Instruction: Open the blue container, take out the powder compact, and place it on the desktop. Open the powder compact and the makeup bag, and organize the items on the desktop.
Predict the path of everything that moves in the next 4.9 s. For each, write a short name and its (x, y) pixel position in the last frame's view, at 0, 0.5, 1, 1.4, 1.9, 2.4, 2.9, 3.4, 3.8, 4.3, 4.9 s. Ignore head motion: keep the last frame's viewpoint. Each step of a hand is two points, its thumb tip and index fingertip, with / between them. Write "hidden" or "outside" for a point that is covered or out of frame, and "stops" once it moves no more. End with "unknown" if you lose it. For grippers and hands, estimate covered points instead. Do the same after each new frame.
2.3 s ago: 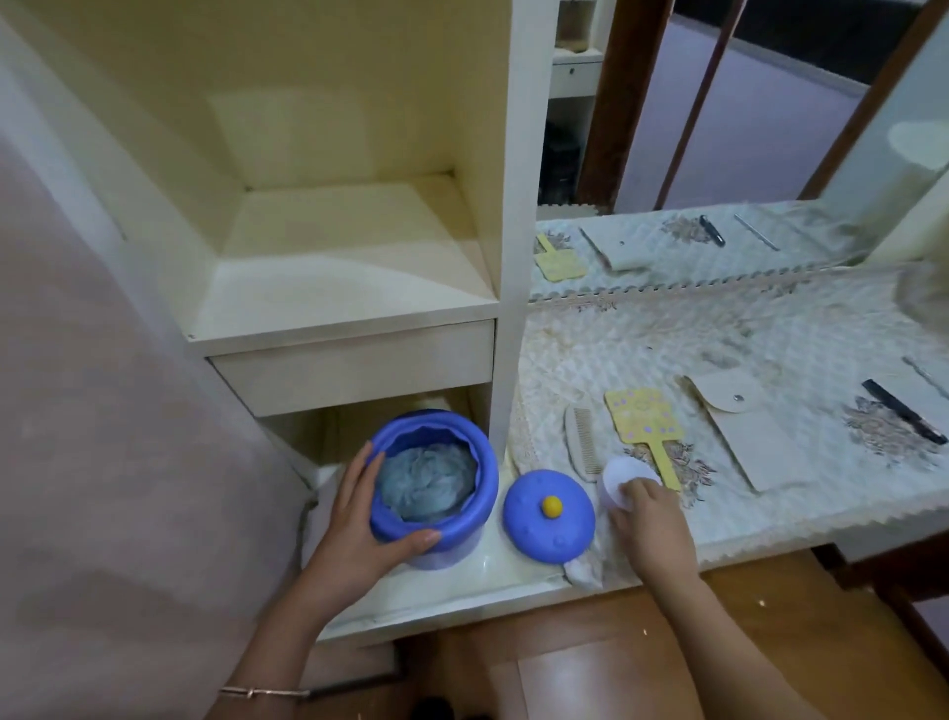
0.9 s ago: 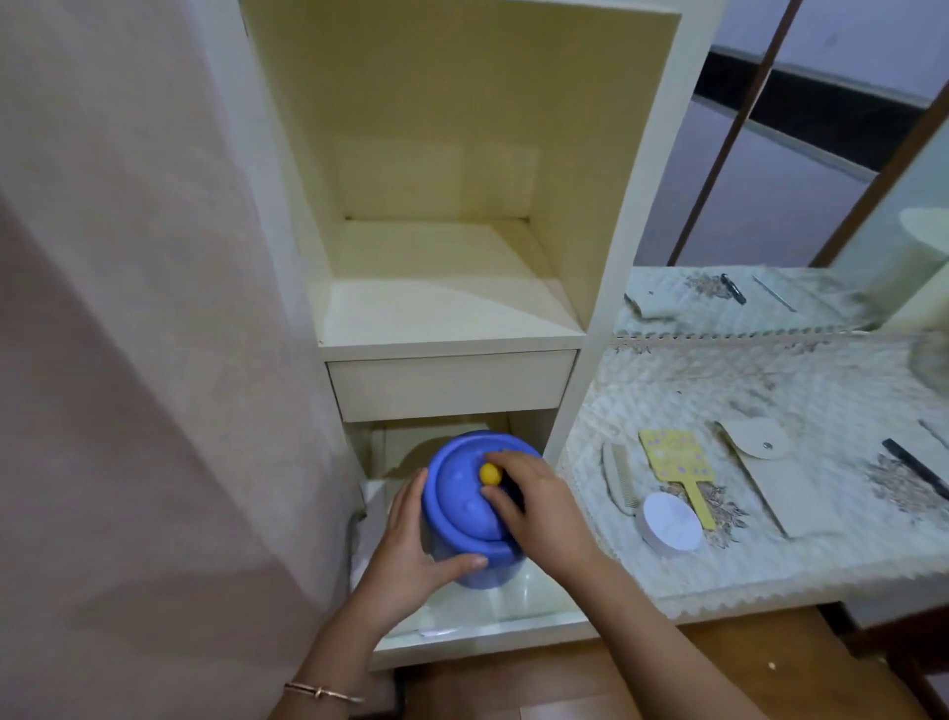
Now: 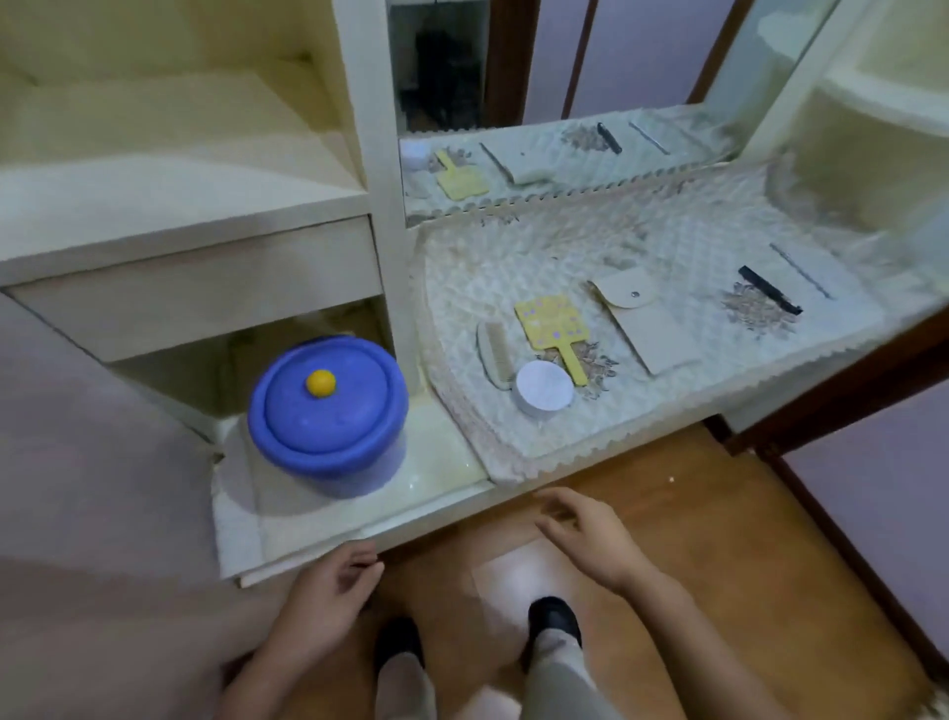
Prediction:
round white powder compact: (544, 387) (544, 387) (544, 387) (546, 388) (560, 368) (628, 330) (705, 329) (702, 301) (689, 311) (706, 296) (692, 295)
black makeup pencil: (770, 290) (770, 290) (770, 290) (770, 290) (770, 290) (770, 290) (770, 290) (770, 290) (770, 290) (769, 272) (810, 286)
short black pencil cap: hidden hidden hidden hidden hidden hidden hidden hidden hidden (751, 259) (688, 245)
left hand: (375, 577)/(381, 561) (540, 652)/(553, 652) (553, 499)/(548, 477) (582, 401)/(519, 378) (603, 363)/(537, 338) (675, 336)/(601, 295) (734, 337)/(711, 293) (752, 288)/(717, 273) (743, 294)/(693, 281) (752, 259)/(714, 267) (712, 213)/(713, 218)
right hand: (535, 515)/(530, 489) (767, 624)/(770, 637) (689, 471)/(678, 464) (582, 384)/(562, 356) (580, 370)/(552, 345) (650, 322)/(637, 309) (728, 260)/(744, 292) (703, 229)/(699, 240) (712, 223)/(703, 232) (755, 268)/(758, 270) (793, 276)/(786, 273)

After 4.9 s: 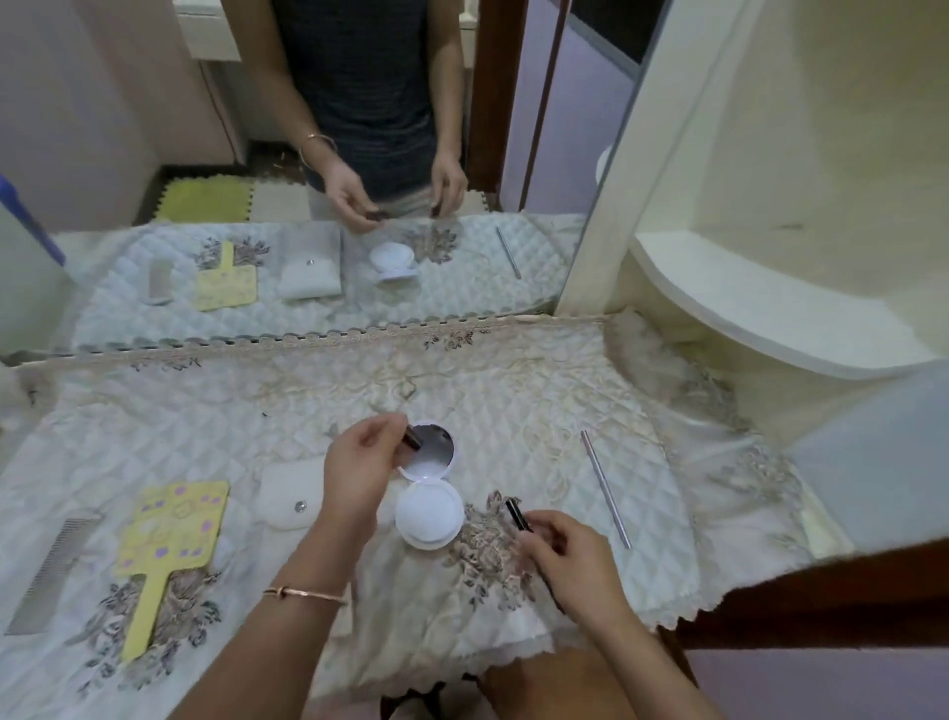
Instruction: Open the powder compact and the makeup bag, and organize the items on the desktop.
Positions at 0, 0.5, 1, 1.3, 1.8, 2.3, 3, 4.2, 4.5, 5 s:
black makeup pencil: (535, 549) (511, 513) (503, 503) stops
short black pencil cap: (409, 438) (443, 473) (475, 505) (470, 509) hidden hidden hidden (467, 503) stops
thin silver-pink makeup pen: (605, 488) (605, 488) (605, 479) (553, 459) (529, 509) (595, 490) (569, 503) (515, 499) stops
small silver-pink pen cap: hidden hidden hidden hidden (501, 476) (541, 489) (534, 498) (502, 505) stops
cream snap-flap makeup pouch: (297, 534) (297, 534) (297, 534) (297, 534) (297, 534) (297, 534) (297, 534) (291, 546) (268, 543) (245, 563)
left hand: (403, 416)/(409, 421) (490, 475)/(480, 475) (473, 495)/(478, 503) (468, 467)/(473, 457) (492, 459)/(501, 455) (539, 465)/(530, 462) (511, 488)/(511, 486) (306, 558)/(272, 515) (268, 580)/(258, 541) (239, 613)/(247, 565)
right hand: (515, 527)/(516, 516) (504, 482)/(507, 481) (596, 477)/(607, 466) (547, 459)/(540, 456) (514, 493)/(510, 500) (572, 464)/(570, 464) (546, 480)/(545, 473) (323, 475)/(306, 475) (330, 401)/(337, 429) (282, 444)/(264, 451)

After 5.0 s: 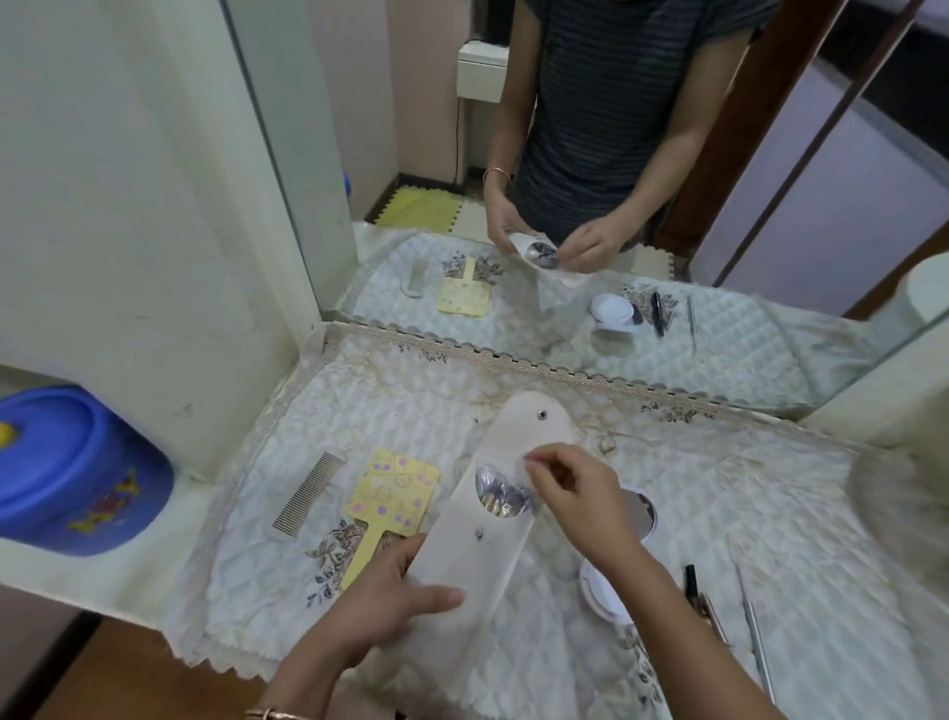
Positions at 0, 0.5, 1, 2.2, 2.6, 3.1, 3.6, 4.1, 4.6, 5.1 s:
cream snap-flap makeup pouch: (472, 561) (465, 575) (407, 561) (440, 589) (430, 576) (458, 592) (462, 587) (463, 558) (468, 562) (451, 547)
pair of silver makeup brushes: hidden (496, 524) (531, 471) (514, 533) stops
slim silver makeup brush: hidden hidden hidden (506, 493) (549, 569) (528, 542) stops
left hand: (462, 606)/(468, 562) (478, 602)/(470, 554) (423, 576)/(414, 546) (455, 601)/(444, 570) (445, 587)/(432, 562) (466, 600)/(465, 568) (475, 552)/(476, 545) (464, 526)/(460, 515) (378, 523)/(370, 490) (309, 505)/(318, 485)
right hand: (526, 466)/(520, 469) (489, 517)/(497, 517) (585, 419)/(587, 425) (536, 434)/(543, 440) (557, 483)/(560, 477) (505, 421)/(505, 396) (475, 527)/(464, 526) (479, 576)/(472, 534) (452, 570)/(465, 538) (417, 529)/(459, 494)

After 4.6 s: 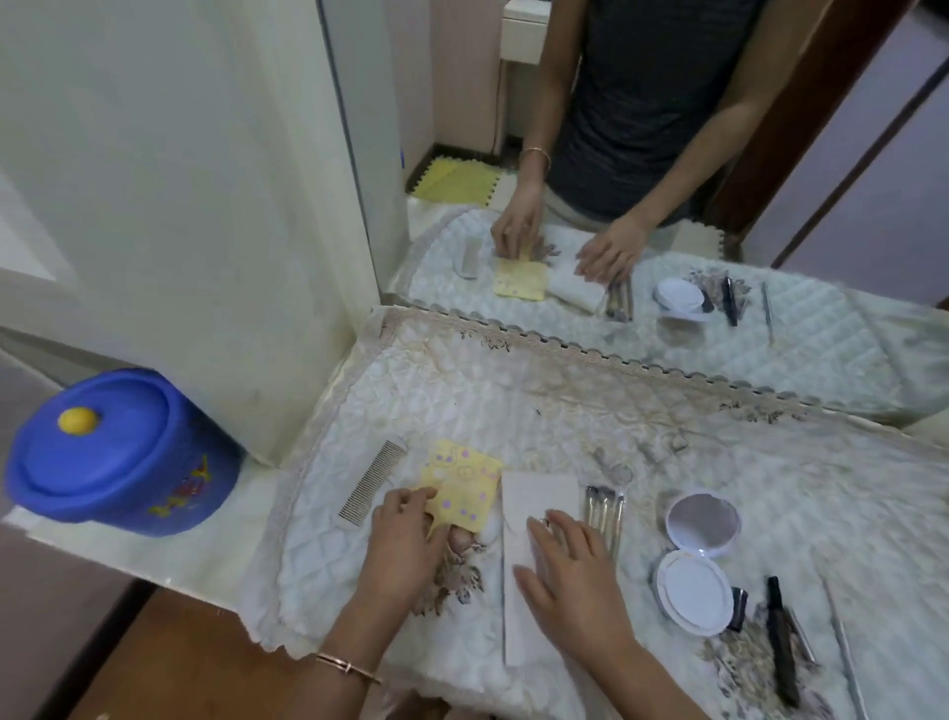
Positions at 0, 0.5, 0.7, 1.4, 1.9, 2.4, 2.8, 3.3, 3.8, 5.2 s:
cream snap-flap makeup pouch: (540, 564) (523, 549) (523, 549) (522, 553) (512, 539) stops
pair of silver makeup brushes: (598, 520) (598, 520) (598, 520) (598, 520) (598, 520) (588, 533) (589, 543) (571, 531) (576, 544) (576, 538)
slim silver makeup brush: (617, 527) (617, 527) (617, 527) (617, 527) (617, 527) (609, 533) (606, 545) (586, 540) (615, 549) (608, 556)
yellow patterned hand mirror: (458, 494) (451, 494) (451, 490) (444, 499) (444, 495) (435, 491) (441, 497) stops
pale translucent comb: (369, 481) (375, 473) (381, 482) (392, 481) (387, 498) stops
left hand: (444, 518)/(434, 482) (374, 496)/(379, 474) (383, 506)/(390, 455) (446, 546)/(454, 496) (459, 539)/(466, 488) (500, 530)/(494, 487) (547, 573)/(531, 507) (542, 589)/(553, 502) (570, 587)/(574, 559) (591, 608)/(584, 572)
right hand: (522, 571)/(531, 537) (485, 526)/(527, 492) (420, 537)/(466, 508) (490, 536)/(531, 517) (480, 536)/(528, 476) (539, 528)/(573, 484) (579, 576)/(596, 539) (587, 561)/(588, 530) (578, 557)/(584, 567) (646, 575)/(691, 532)

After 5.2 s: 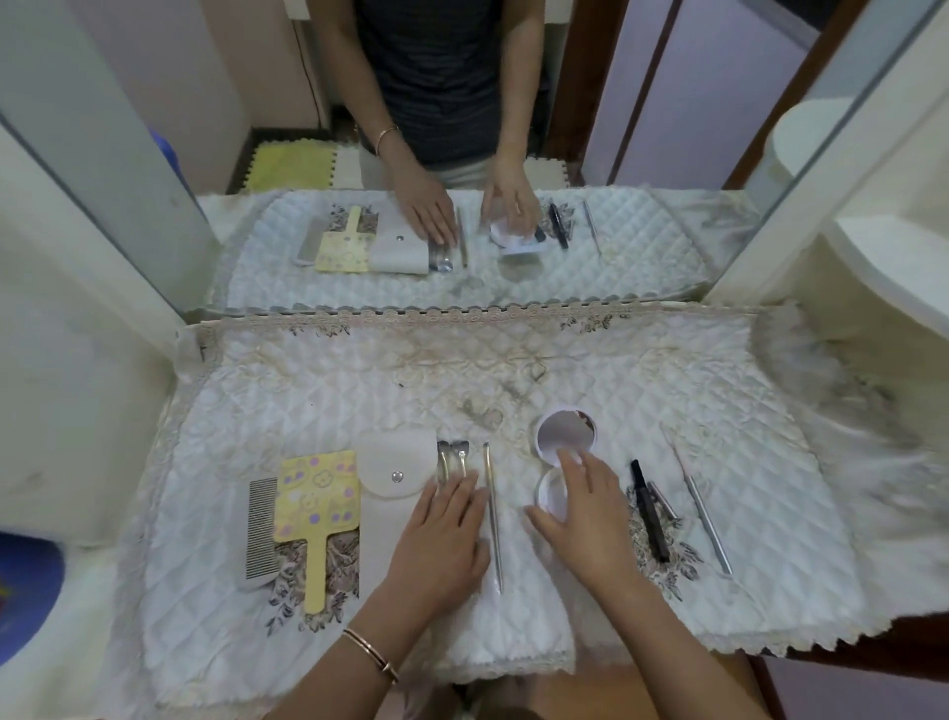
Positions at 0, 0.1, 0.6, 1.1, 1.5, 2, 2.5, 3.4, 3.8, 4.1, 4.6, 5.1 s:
round white powder compact: (560, 490) (564, 492) (515, 498) stops
black makeup pencil: (649, 511) (649, 511) (649, 511) (649, 511) (642, 478) (610, 487) (584, 502) (594, 481) stops
short black pencil cap: (609, 499) (609, 499) (609, 499) (605, 501) (570, 493) (567, 499) (563, 504) (566, 501) hidden hidden hidden hidden
thin silver-pink makeup pen: (701, 509) (701, 509) (701, 509) (701, 509) (701, 509) (701, 509) (701, 509) (712, 526) (676, 526) (621, 523) (597, 528) (598, 521)
small silver-pink pen cap: (664, 502) (664, 502) (664, 502) (664, 502) (664, 502) (664, 502) (664, 502) (626, 502) (608, 502) (590, 504) hidden hidden
left hand: (485, 551)/(479, 519) (505, 537)/(504, 480) (496, 560)/(478, 518) (530, 549)/(505, 504) (545, 545)/(524, 501) (578, 522)/(577, 488) (572, 513)/(568, 456) (681, 509)/(664, 482) (622, 507)/(603, 457) (603, 513)/(588, 449) (590, 513)/(584, 452) (595, 515)/(583, 464)
right hand: (526, 501)/(557, 448) (535, 518)/(574, 442) (489, 528)/(518, 456) (600, 504)/(591, 476) (605, 499)/(604, 463) (606, 488)/(604, 471) (580, 503)/(577, 486) (703, 490)/(703, 483) (663, 489)/(655, 481) (618, 491)/(611, 478) (599, 492)/(597, 483) (616, 503)/(608, 493)

